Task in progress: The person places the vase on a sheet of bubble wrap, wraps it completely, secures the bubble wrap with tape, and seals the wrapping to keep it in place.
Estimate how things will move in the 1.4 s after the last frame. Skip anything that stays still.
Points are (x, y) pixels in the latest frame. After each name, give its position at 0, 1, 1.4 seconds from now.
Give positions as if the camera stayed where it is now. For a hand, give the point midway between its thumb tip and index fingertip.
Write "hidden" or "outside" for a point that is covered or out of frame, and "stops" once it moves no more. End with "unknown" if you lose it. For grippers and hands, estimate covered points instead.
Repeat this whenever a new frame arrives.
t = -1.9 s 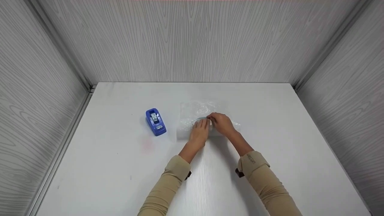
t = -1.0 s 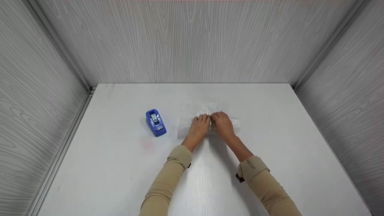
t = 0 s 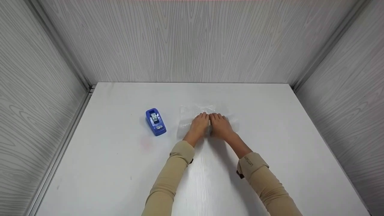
blue-gray ceramic vase: (209, 126) (210, 133) (210, 135)
clear bubble wrap sheet: (208, 124) (208, 133) (207, 135)
left hand: (204, 118) (209, 133) (210, 132)
right hand: (207, 121) (206, 134) (207, 134)

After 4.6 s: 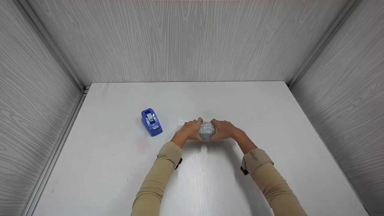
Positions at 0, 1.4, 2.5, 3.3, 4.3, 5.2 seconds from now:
left hand: (200, 128) (203, 126) (202, 124) (198, 119) stops
right hand: (208, 129) (209, 125) (212, 124) (211, 124) (209, 122) (206, 121)

